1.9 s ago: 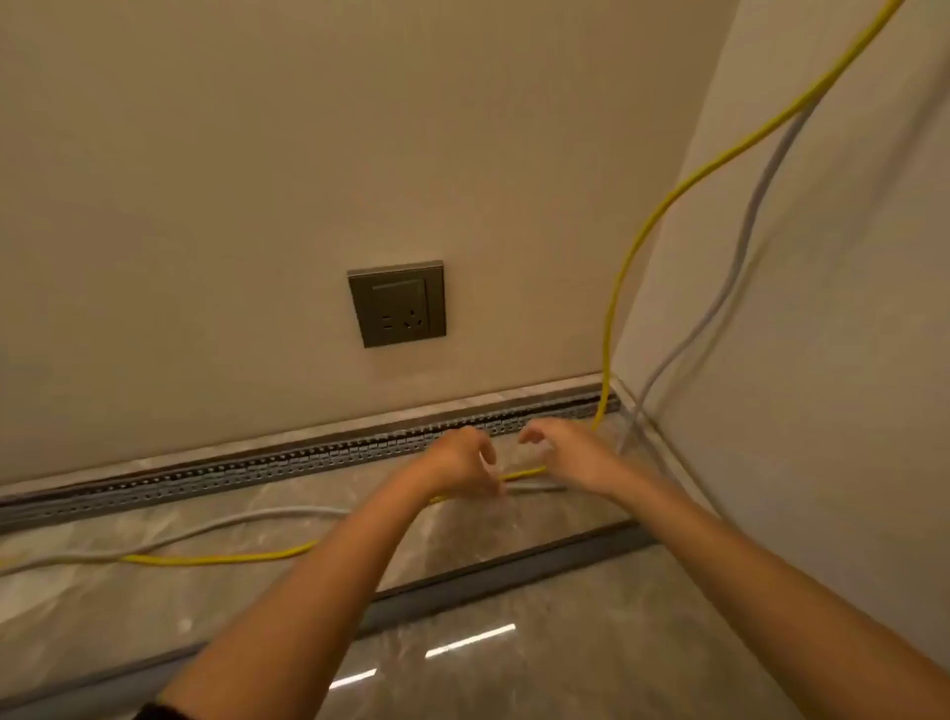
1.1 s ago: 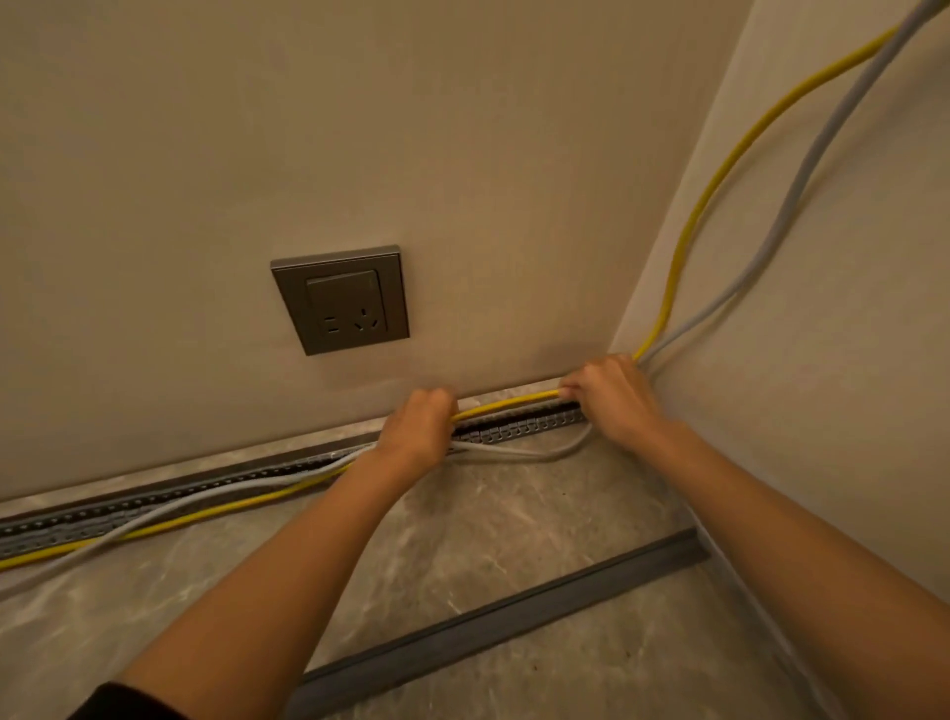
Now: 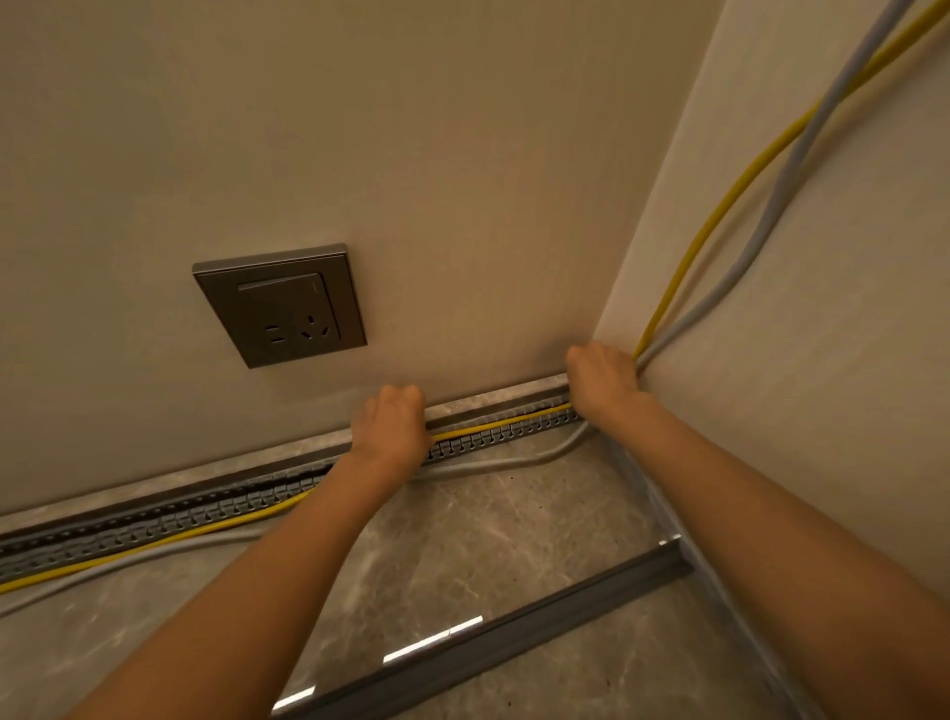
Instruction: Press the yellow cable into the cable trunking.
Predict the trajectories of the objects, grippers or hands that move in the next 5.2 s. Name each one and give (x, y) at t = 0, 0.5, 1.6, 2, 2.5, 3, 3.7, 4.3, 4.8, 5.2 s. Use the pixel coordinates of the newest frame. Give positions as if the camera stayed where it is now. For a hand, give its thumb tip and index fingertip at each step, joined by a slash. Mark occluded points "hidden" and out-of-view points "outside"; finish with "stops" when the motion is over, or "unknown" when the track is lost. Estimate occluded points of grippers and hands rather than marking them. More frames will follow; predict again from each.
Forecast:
yellow cable: (502, 423) (505, 422) (519, 413) (501, 421) (501, 421) (501, 421) (520, 419) (503, 422) (475, 433) (384, 456)
grey cable: (502, 465) (502, 465) (502, 465) (504, 499) (495, 407) (494, 417) (483, 425) (491, 423) (468, 433) (388, 444)
left hand: (424, 428)/(408, 414) (418, 426)/(407, 413) (459, 422)/(463, 399) (466, 511)/(433, 483) (428, 415)/(425, 407) (418, 427)/(420, 426) (438, 438)/(426, 431) (421, 497)/(432, 482) (430, 431)/(445, 424) (348, 461)/(336, 442)
right hand: (587, 372)/(577, 359) (594, 377)/(578, 365) (590, 379)/(574, 374) (557, 502)/(582, 482) (578, 384)/(560, 382) (583, 410)/(570, 412) (596, 440)/(580, 416) (555, 406)/(544, 400) (519, 421)/(503, 402) (438, 439)/(426, 429)

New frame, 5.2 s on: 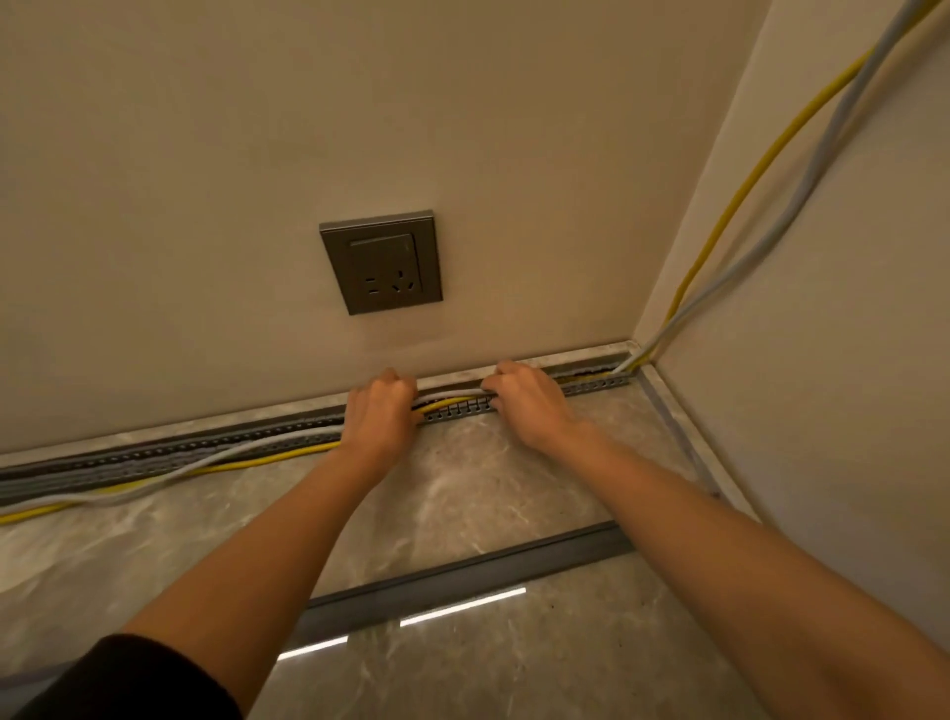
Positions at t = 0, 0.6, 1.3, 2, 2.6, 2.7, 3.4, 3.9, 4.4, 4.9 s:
yellow cable: (450, 401) (455, 400) (462, 400) (457, 404) (388, 415) (389, 417) (380, 403) (378, 417) stops
grey cable: (453, 393) (457, 394) (466, 401) (462, 404) (419, 404) (417, 405) (393, 409) stops
left hand: (419, 404)/(409, 389) (394, 415)/(407, 401) (396, 444)/(412, 430) (411, 467)/(411, 449) (365, 422)/(362, 402) (355, 431)/(356, 403) (336, 403)/(355, 385) (339, 460)/(334, 450) (353, 398)/(368, 387) (361, 440)/(366, 419)
right hand: (496, 392)/(486, 384) (505, 388)/(491, 382) (495, 405)/(487, 394) (498, 397)/(493, 383) (460, 397)/(453, 379) (454, 402)/(446, 386) (427, 402)/(422, 392) (429, 410)/(426, 398) (424, 404)/(426, 398) (437, 471)/(430, 452)

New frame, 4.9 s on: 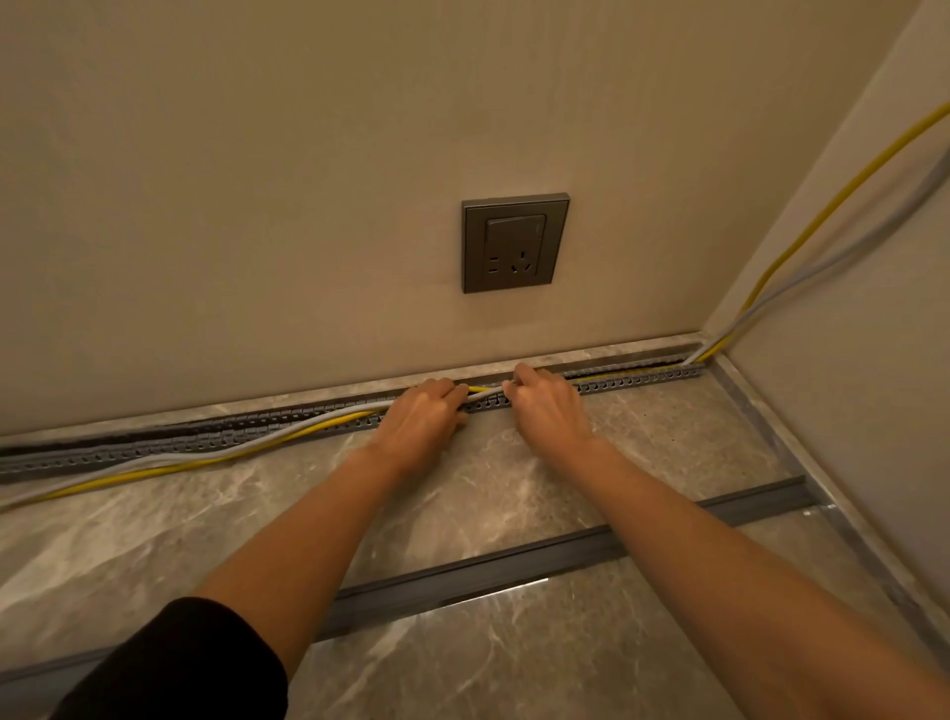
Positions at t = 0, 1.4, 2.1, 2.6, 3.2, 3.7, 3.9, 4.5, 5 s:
left hand: (457, 418)/(457, 399) (431, 390)/(440, 377) (455, 387)/(446, 390) (464, 384)/(453, 382) (468, 400)/(452, 411) (466, 388)/(455, 393) (474, 403)/(458, 398) (461, 388)/(450, 379) (466, 396)/(452, 395)
right hand: (530, 450)/(525, 432) (505, 379)/(510, 387) (511, 378)/(506, 390) (505, 384)/(505, 392) (506, 391)/(511, 395) (504, 394)/(509, 399) (503, 394)/(505, 400) (510, 396)/(509, 404) (510, 408)/(504, 396)

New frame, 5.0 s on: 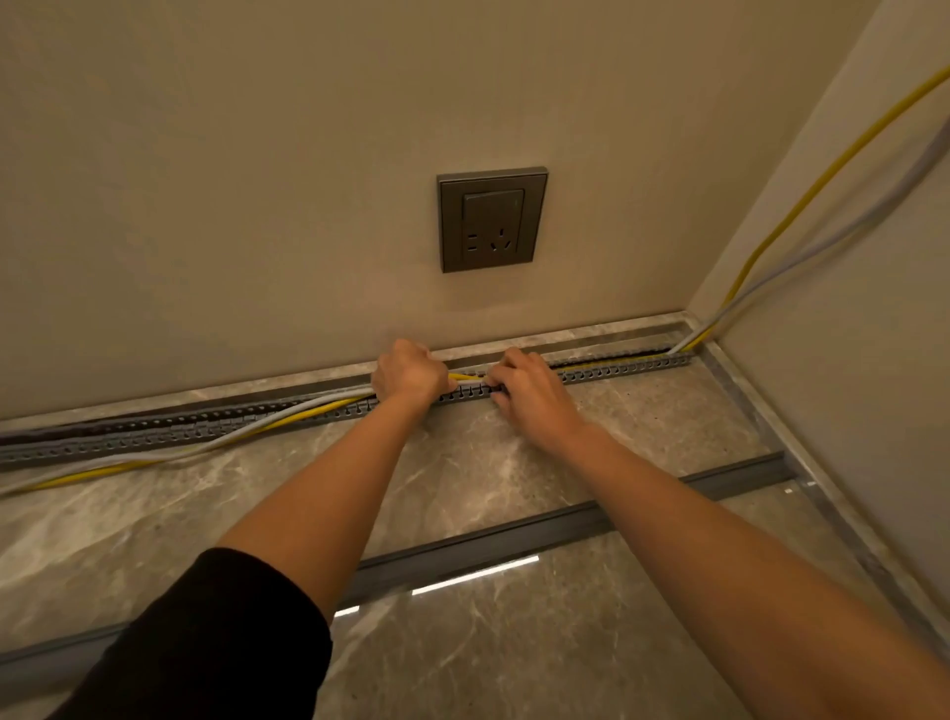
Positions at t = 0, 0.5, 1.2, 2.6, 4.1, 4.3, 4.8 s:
yellow cable: (465, 376) (468, 378) (469, 381) (402, 382) (412, 399) stops
grey cable: (471, 383) (464, 386) (461, 388) (380, 390) (389, 412) stops
left hand: (450, 377)/(436, 377) (442, 373)/(453, 374) (444, 386)/(454, 365) (364, 391)/(370, 379) (364, 409)/(365, 406) (370, 425)/(356, 423) (395, 389)/(381, 389)
right hand: (493, 389)/(488, 377) (484, 385)/(475, 357) (485, 380)/(482, 362) (423, 394)/(416, 370) (424, 408)/(426, 400) (426, 402)/(425, 389) (436, 391)/(434, 393)

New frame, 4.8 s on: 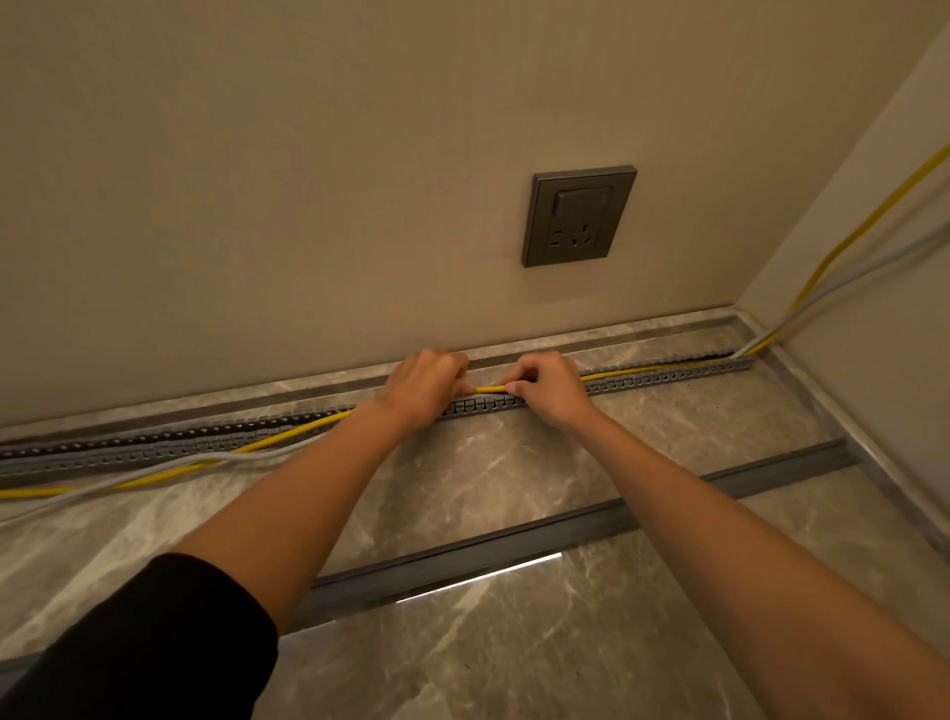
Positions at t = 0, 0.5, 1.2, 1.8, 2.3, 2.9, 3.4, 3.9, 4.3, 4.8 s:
yellow cable: (490, 389) (489, 390) (487, 394) (473, 396) (432, 396) (432, 395) (434, 396) (434, 402) (428, 403) (403, 399)
grey cable: (484, 398) (484, 398) (484, 398) (484, 398) (424, 406) (422, 406) (419, 407) (424, 406) (418, 411) (388, 409)
left hand: (470, 380)/(453, 381) (468, 386)/(461, 374) (464, 385)/(453, 378) (453, 387)/(449, 385) (407, 394)/(406, 394) (401, 383)/(413, 397) (423, 398)/(401, 395) (415, 395)/(413, 396) (409, 395)/(405, 398) (385, 394)/(368, 407)
right hand: (507, 383)/(503, 384) (509, 386)/(507, 389) (512, 382)/(504, 392) (488, 393)/(485, 383) (443, 401)/(436, 375) (464, 399)/(453, 390) (467, 405)/(456, 405) (461, 396)/(450, 396) (434, 415)/(432, 371) (421, 407)/(423, 392)

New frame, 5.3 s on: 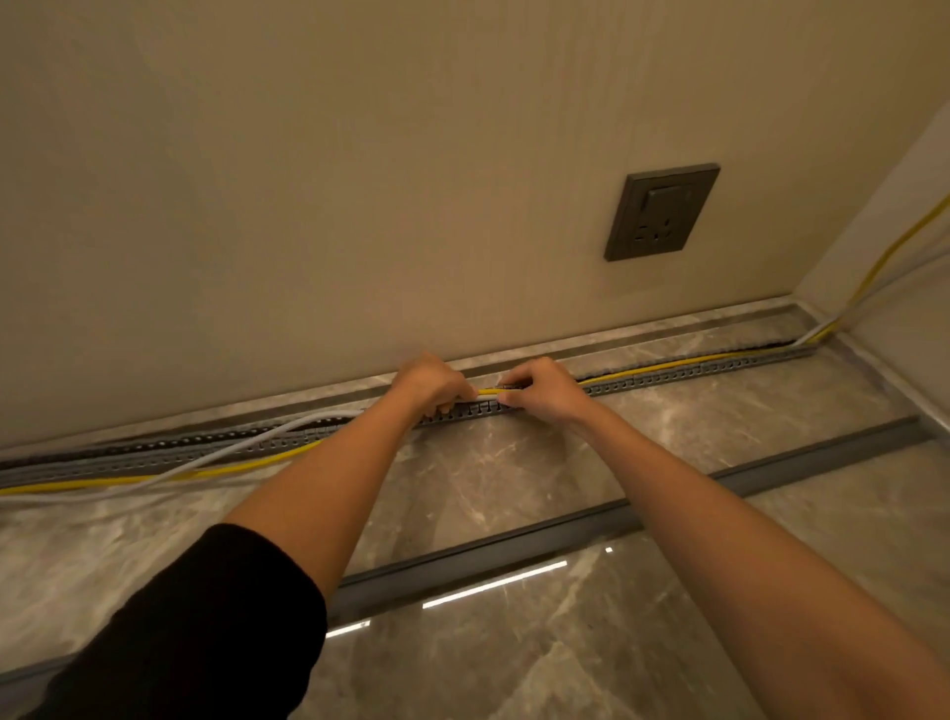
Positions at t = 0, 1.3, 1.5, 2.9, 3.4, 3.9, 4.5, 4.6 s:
yellow cable: (488, 392) (484, 395) (488, 389) (494, 397) (492, 398) (492, 404) (453, 403) (450, 403)
grey cable: (485, 398) (486, 401) (491, 397) (491, 405) (490, 405) (491, 410) (452, 411) (449, 410)
left hand: (476, 394)/(451, 406) (486, 398)/(483, 413) (480, 388)/(473, 402) (479, 394)/(460, 408) (465, 391)/(457, 396) (465, 397)/(459, 397) (442, 405)/(423, 412) (436, 403)/(408, 416)
right hand: (500, 398)/(500, 393) (501, 392)/(500, 391) (503, 387)/(504, 393) (505, 405)/(502, 387) (504, 404)/(502, 382) (507, 404)/(504, 387) (472, 399)/(467, 392) (473, 393)/(466, 388)

